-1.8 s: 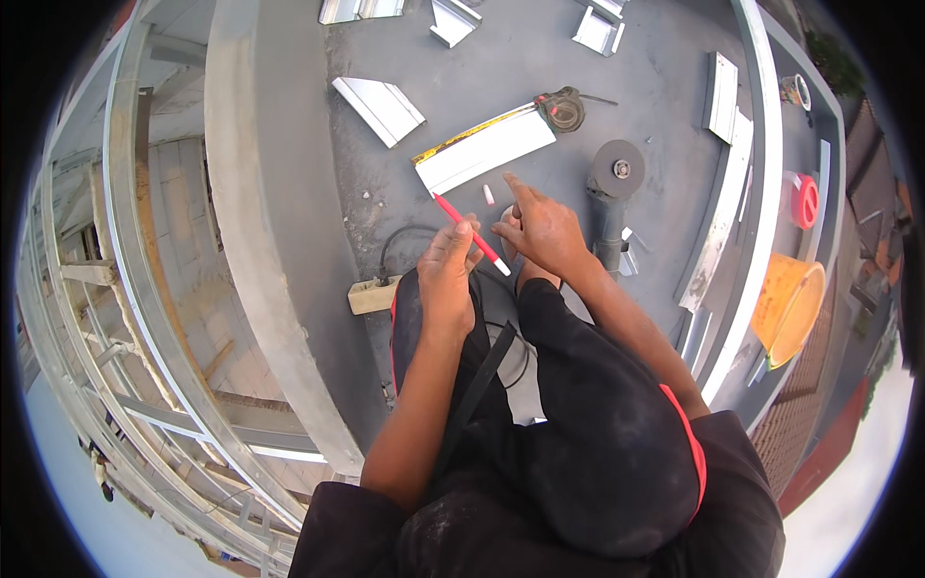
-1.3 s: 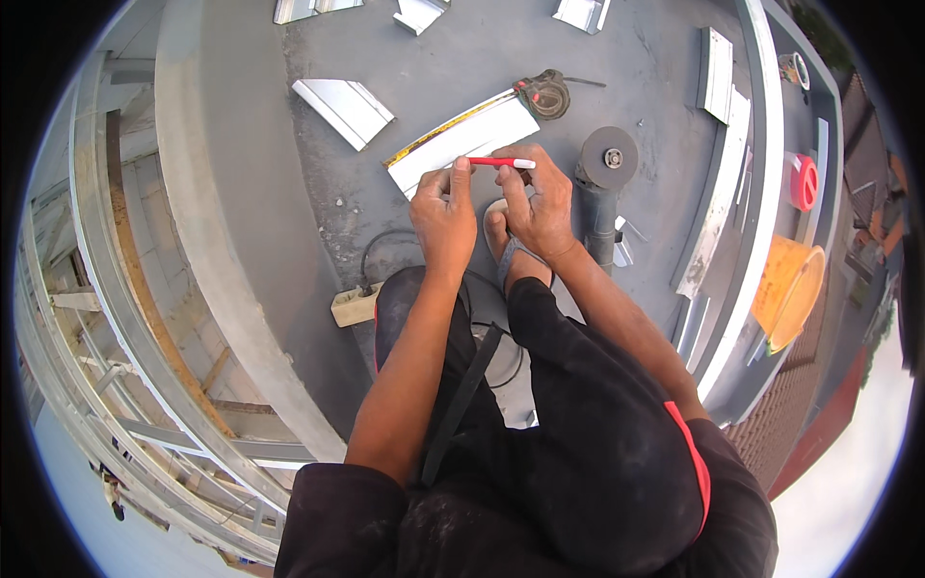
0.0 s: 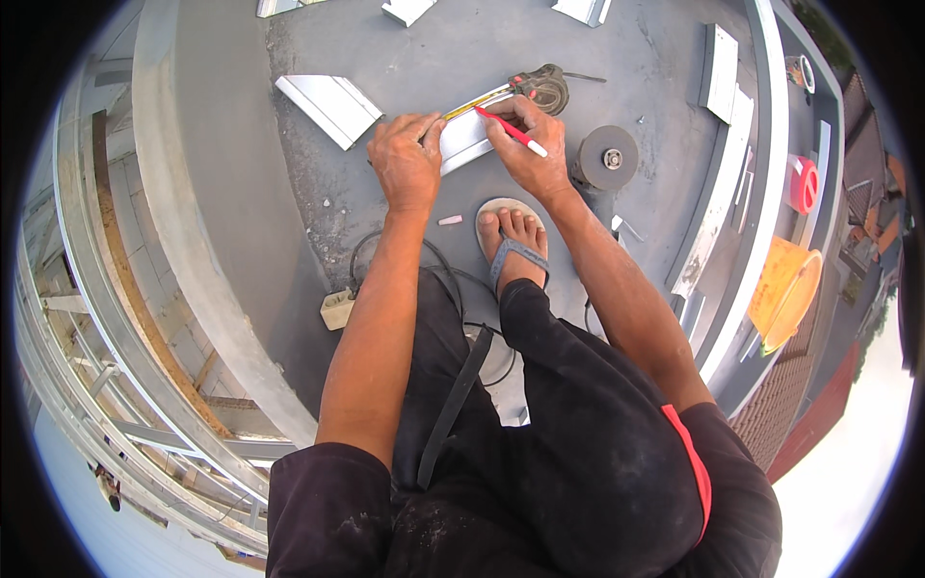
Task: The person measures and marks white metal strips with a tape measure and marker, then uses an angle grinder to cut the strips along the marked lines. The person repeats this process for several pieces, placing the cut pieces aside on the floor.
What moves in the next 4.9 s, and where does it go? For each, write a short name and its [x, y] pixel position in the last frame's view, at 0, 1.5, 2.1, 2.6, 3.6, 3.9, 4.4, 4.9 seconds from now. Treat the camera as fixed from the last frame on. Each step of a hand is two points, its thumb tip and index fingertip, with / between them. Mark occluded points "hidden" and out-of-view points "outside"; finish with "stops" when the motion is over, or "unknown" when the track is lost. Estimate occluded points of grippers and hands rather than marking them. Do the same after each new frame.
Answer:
red marker pen: [510, 130] [535, 84] [579, 241] [685, 211] [574, 231] [600, 250] [612, 261] [656, 257]
white marker cap: [451, 220] [451, 220] [451, 220] [461, 219] [526, 244] [564, 259] [586, 269] [666, 231]
green tape measure: [543, 90] [531, 84] [563, 250] [670, 201] [677, 205] stops
left hand: [441, 124]/[437, 116] [387, 162]/[380, 155] [524, 253]/[515, 215] [458, 222]/[451, 213] [506, 236]/[507, 237] [544, 250]/[542, 253] [566, 257]/[559, 249] [456, 173]/[423, 142]
right hand: [488, 122]/[492, 112] [524, 104]/[523, 62] [558, 259]/[569, 204] [665, 200]/[699, 186] [535, 231]/[537, 235] [569, 244]/[570, 250] [587, 245]/[586, 257] [647, 246]/[655, 230]

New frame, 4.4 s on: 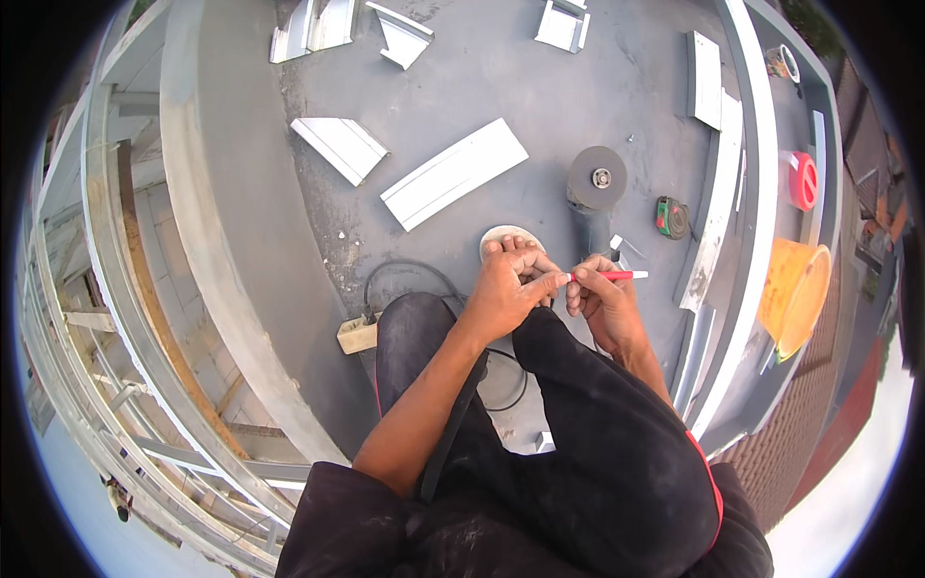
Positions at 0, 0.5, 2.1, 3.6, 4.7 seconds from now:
red marker pen: [607, 276] [658, 271] [643, 284] stops
white marker cap: [565, 277] [658, 242] hidden hidden hidden
long white metal strip: [454, 173] [474, 168] [432, 145] [463, 154] [463, 154]
left hand: [562, 275]/[556, 268] [460, 203]/[427, 176] [467, 193]/[406, 163] [617, 315]/[594, 269] [627, 324]/[621, 280]
right hand: [583, 263]/[584, 274] [650, 262]/[656, 246] [634, 267]/[656, 240] [603, 227]/[608, 219] [647, 233]/[614, 235]

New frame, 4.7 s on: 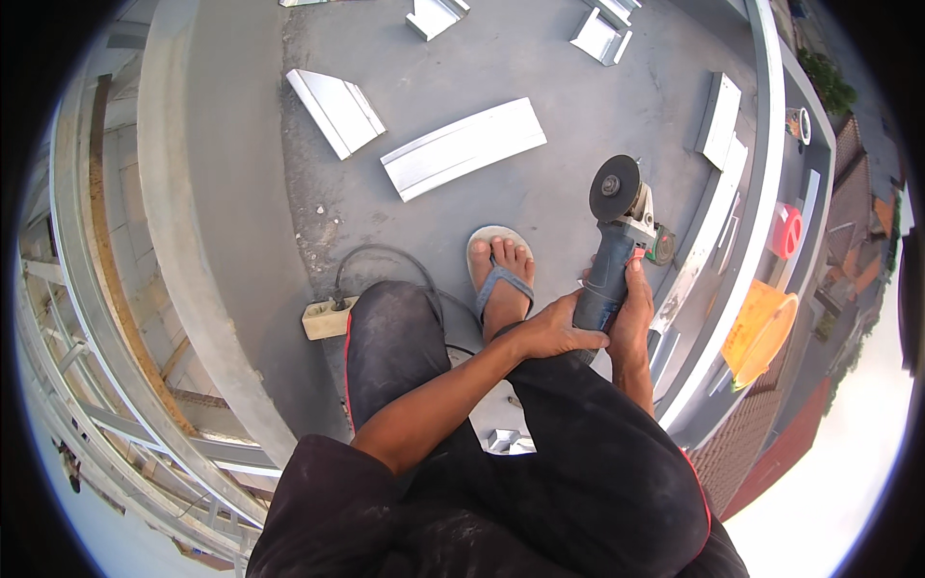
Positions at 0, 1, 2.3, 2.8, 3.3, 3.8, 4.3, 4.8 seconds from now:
green tape measure: [662, 244] [662, 244] [652, 241] [542, 272] [547, 301] [680, 262] [712, 142] [716, 130]
angle grinder: [614, 243] [617, 182] [606, 189] stops
left hand: [605, 343]/[601, 297] [476, 191]/[462, 123] [456, 199]/[425, 145] [528, 259]/[523, 248] [508, 289]/[498, 286] [446, 169]/[443, 168] [503, 249]/[495, 231] [515, 248]/[507, 230]
right hand: [640, 260]/[605, 254] [600, 198]/[623, 179] [634, 251]/[662, 220] [512, 296]/[543, 245] [523, 333]/[532, 263] [683, 253]/[674, 234] [694, 111]/[736, 131] [701, 102]/[710, 115]

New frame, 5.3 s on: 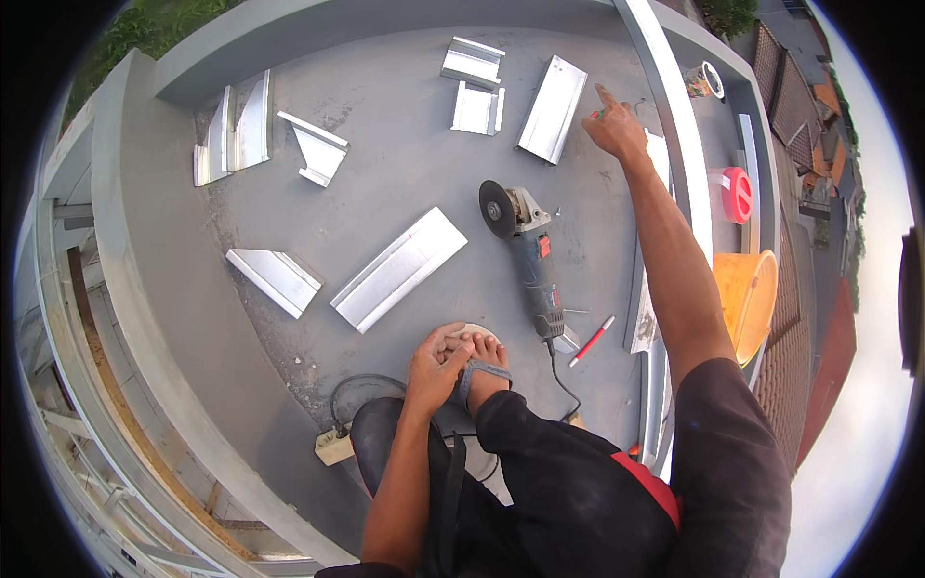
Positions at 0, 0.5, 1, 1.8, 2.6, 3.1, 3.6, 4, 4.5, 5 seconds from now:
green tape measure: [624, 124] [623, 111] [713, 259] [491, 356] [517, 389] [538, 356] [531, 361] [530, 358] [520, 361] [512, 355]
white metal channel strip: [552, 110] [570, 128] [655, 221] [461, 320] stops
left hand: [469, 344]/[462, 328] [465, 340]/[459, 324] [437, 361]/[413, 336] [460, 356]/[433, 326] [491, 383]/[484, 377] [437, 292]/[429, 289] [441, 294]/[435, 289] [441, 295]/[434, 287] [454, 295]/[442, 283] [442, 294]/[430, 284]
right hand: [589, 118]/[602, 85] [597, 97]/[603, 98] [697, 269]/[701, 237] [490, 379]/[491, 329] [515, 413]/[503, 356] [524, 364]/[531, 330] [516, 370]/[526, 334] [518, 365]/[528, 332] [503, 371]/[520, 332] [575, 338]/[585, 328]

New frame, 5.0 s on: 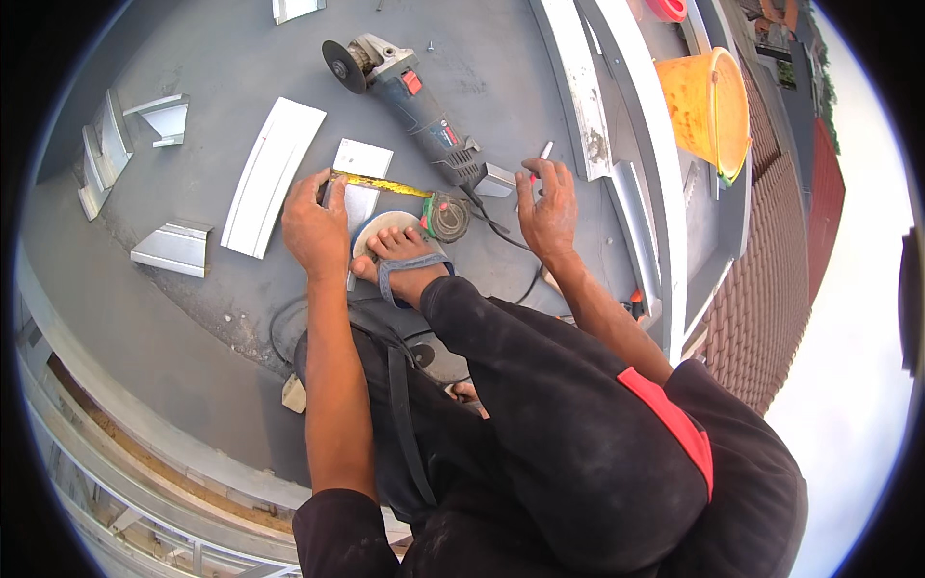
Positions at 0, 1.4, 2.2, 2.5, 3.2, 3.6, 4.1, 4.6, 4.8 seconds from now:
red marker pen: [536, 173] hidden [451, 207] [435, 201] [445, 185] [445, 181] [448, 213] [457, 214] [458, 214]
white marker cap: [546, 149] hidden hidden hidden hidden hidden hidden [515, 333] [246, 143]
left hand: [341, 179]/[326, 174] [363, 172]/[346, 165] [355, 177]/[340, 170] [354, 175]/[337, 170] [354, 174]/[337, 170] [354, 175]/[339, 170] [354, 177]/[337, 167] [365, 453]/[404, 298] [320, 402]/[445, 302]
right hand: [518, 178]/[527, 164] outside [443, 206]/[430, 196] [425, 203]/[412, 179] [413, 190]/[412, 184] [411, 188]/[412, 183] [430, 231]/[428, 180] [444, 236]/[442, 178] [445, 237]/[442, 179]

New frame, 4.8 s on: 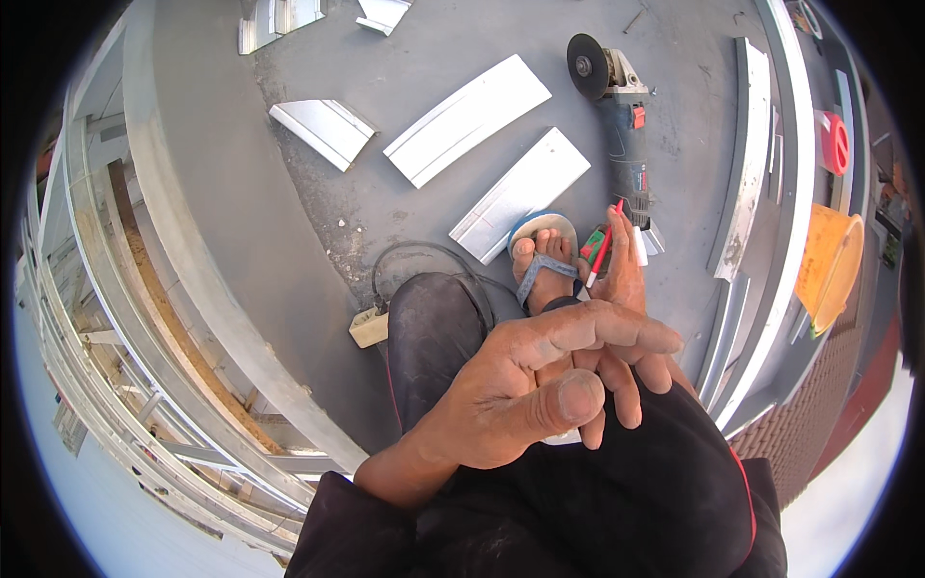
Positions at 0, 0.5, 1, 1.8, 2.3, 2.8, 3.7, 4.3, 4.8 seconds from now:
red marker pen: [604, 246] [609, 258] [560, 221] [501, 169] [540, 112] [537, 112] [518, 187] [512, 180] [512, 177]
green tape measure: [597, 250] [601, 255] [560, 240] [515, 179] [554, 107] [557, 113] [571, 107] stops
left hand: [601, 386]/[648, 334] [509, 222]/[487, 177] [540, 218]/[540, 207] [465, 206]/[458, 202] [429, 178]/[421, 180] [428, 166]/[421, 170] stops
right hand: [584, 260]/[611, 209] [591, 271]/[617, 226] [555, 268]/[539, 172] [535, 200]/[473, 133] [557, 122]/[522, 80] [560, 122]/[529, 81] [489, 170]/[492, 152] stops

